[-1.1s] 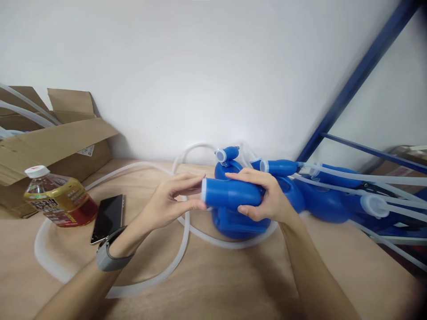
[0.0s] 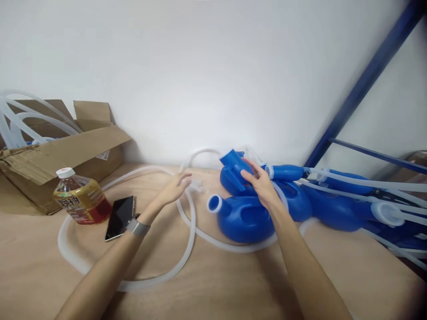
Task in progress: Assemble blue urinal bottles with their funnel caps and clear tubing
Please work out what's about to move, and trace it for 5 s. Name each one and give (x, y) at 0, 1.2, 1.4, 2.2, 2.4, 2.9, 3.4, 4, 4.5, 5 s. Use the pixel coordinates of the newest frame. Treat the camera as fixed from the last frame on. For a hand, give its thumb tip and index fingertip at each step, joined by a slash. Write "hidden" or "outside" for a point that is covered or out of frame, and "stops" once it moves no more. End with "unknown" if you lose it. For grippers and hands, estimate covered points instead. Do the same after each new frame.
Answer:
blue funnel with handle: (237, 169) (236, 174) (235, 175) (237, 172) (237, 176) (236, 173) (235, 174) (226, 181) (228, 179) (227, 184)
blue urinal bottle: (244, 220) (253, 220) (256, 220) (256, 217) (253, 225) (248, 223) (244, 223) stops
clear tube with connector cap: (68, 254) (79, 259) (83, 259) (91, 253) (81, 257) (94, 247) (89, 249) (100, 244) (102, 243) (106, 241)
left hand: (193, 178)/(193, 173) (216, 216)/(213, 206) (225, 216)/(217, 198) (221, 206)/(225, 191) (224, 201)/(215, 176) (222, 190)/(215, 176) (223, 190)/(221, 179) (219, 184)/(223, 183) (220, 188)/(222, 186) (223, 188)/(223, 181)
right hand: (239, 169)/(239, 158) (237, 170)/(241, 170) (239, 169)/(238, 171) (243, 167)/(237, 168) (246, 169)/(238, 172) (244, 168)/(239, 173) (240, 171)/(240, 171) (235, 175)/(232, 167) (238, 174)/(236, 164) (237, 177)/(237, 163)

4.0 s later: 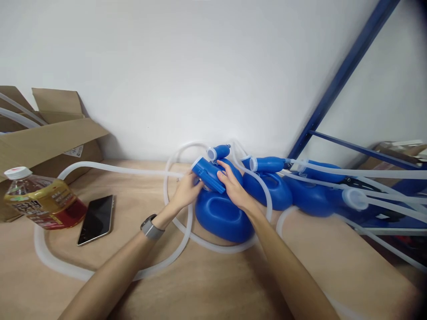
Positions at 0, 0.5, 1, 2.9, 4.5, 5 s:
blue funnel with handle: (209, 175) (212, 174) (210, 178) (211, 169) (202, 190) (215, 197)
clear tube with connector cap: (45, 256) (46, 256) (46, 255) (24, 267) stops
clear lid with retaining loop: hidden hidden hidden (181, 173) (175, 180) hidden
left hand: (204, 179)/(207, 177) (204, 182)/(206, 181) (207, 182)/(207, 176) (191, 185)/(193, 178) (198, 180)/(168, 134) (218, 211)/(231, 164)
right hand: (217, 169)/(216, 161) (220, 168)/(221, 158) (219, 171)/(221, 157) (210, 178)/(214, 160) (212, 168)/(201, 181) (218, 169)/(216, 184)

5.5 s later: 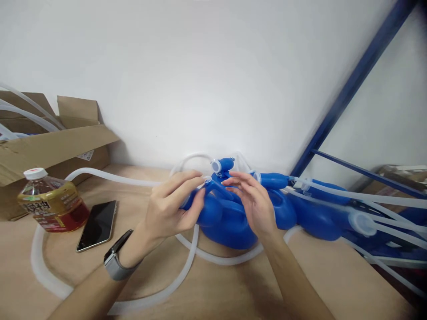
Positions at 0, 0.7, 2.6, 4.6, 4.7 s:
blue funnel with handle: (206, 206) (217, 209) hidden (157, 177) (156, 178)
clear tube with connector cap: (40, 269) (40, 269) (39, 270) (52, 231) (52, 230)
left hand: (200, 189)/(210, 182) (212, 211)/(217, 213) unknown
right hand: (239, 180)/(227, 175) (220, 201)/(215, 181) (194, 212)/(193, 207) (222, 188)/(214, 185) (223, 188)/(214, 185)

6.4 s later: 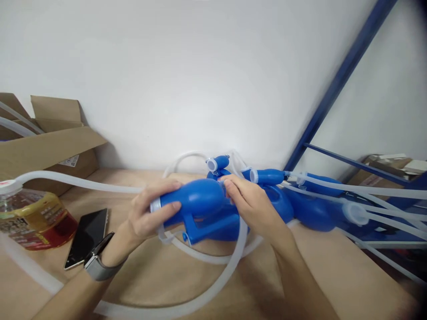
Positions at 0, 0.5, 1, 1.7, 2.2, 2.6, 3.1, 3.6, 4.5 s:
blue funnel with handle: (195, 203) (169, 179) (178, 189) (176, 188) (183, 188) (185, 192) (181, 190) (185, 191) (211, 199)
blue urinal bottle: (223, 227) (223, 227) (223, 227) (223, 227) (223, 227) (223, 227) (223, 227) (223, 227) (219, 234)
clear lid with retaining loop: (160, 222) (128, 200) (139, 208) (134, 204) (144, 203) (147, 208) (144, 202) (149, 201) hidden
left hand: (174, 218)/(171, 205) (174, 197)/(142, 175) (179, 209)/(155, 184) (182, 209)/(151, 182) (191, 209)/(160, 184) (194, 210)/(164, 186) (192, 204)/(164, 181) (184, 205)/(166, 182) (207, 213)/(216, 215)
right hand: (227, 180)/(224, 194) (222, 175)/(206, 169) (228, 176)/(223, 173) (220, 180)/(220, 175) (216, 180)/(217, 172) (224, 178)/(221, 175) (219, 179)/(216, 175) (227, 175)/(221, 173) (227, 214)/(223, 201)

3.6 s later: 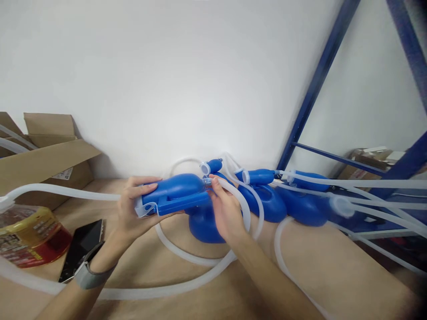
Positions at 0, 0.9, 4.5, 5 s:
blue funnel with handle: (176, 195) (204, 202) (107, 169) (107, 169)
blue urinal bottle: (206, 225) (212, 234) (119, 192) (119, 192)
clear lid with retaining loop: (142, 207) hidden (91, 176) (91, 176)
blue urinal bottle: (208, 177) (208, 177) (204, 241) (203, 254)
blue funnel with handle: (214, 165) (214, 165) (202, 200) (199, 203)
clear tube with connector cap: (202, 261) (202, 261) (212, 300) outside
clear lid with retaining loop: (205, 168) (205, 168) (185, 208) (181, 206)
left hand: (175, 208)/(156, 187) (199, 216)/(209, 216) unknown
right hand: (214, 177)/(210, 176) (221, 215)/(217, 203) (202, 246)/(211, 218) (194, 220)/(198, 194)

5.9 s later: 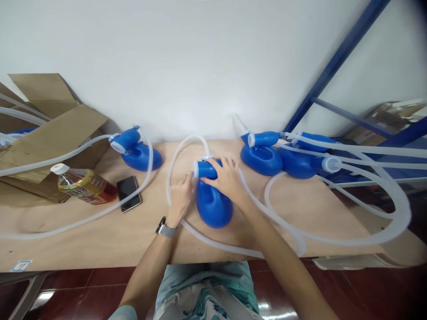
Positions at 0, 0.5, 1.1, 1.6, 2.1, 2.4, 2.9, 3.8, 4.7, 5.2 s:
blue urinal bottle: (214, 204) (216, 209) (218, 208) (217, 208) (221, 207) (224, 204) stops
blue funnel with handle: (209, 169) (204, 171) (209, 169) (205, 171) (187, 171) (190, 189) (243, 227) (195, 190) (192, 215) (199, 243)
clear tube with connector cap: (227, 248) (227, 248) (227, 248) (227, 248) (227, 240) (227, 243) (230, 272) (223, 285) (222, 279) (227, 286)
clear lid with retaining loop: (195, 171) (190, 175) (188, 170) (190, 189) stops
left hand: (188, 182)/(192, 174) (182, 182)/(184, 189) (172, 173)/(175, 179) (189, 182)/(189, 175) (176, 172)/(173, 178) (171, 189)/(169, 195) (200, 217)/(197, 230) (187, 182)/(185, 178) (187, 216)/(179, 204) (183, 235)/(191, 240)
right hand: (202, 177)/(206, 160) (202, 180)/(199, 163) (205, 178)/(203, 161) (202, 180)/(199, 162) (206, 178)/(203, 155) (205, 200)/(196, 179) (248, 235)/(239, 209) (211, 201)/(207, 182) (228, 198)/(224, 191) (272, 197)/(255, 224)

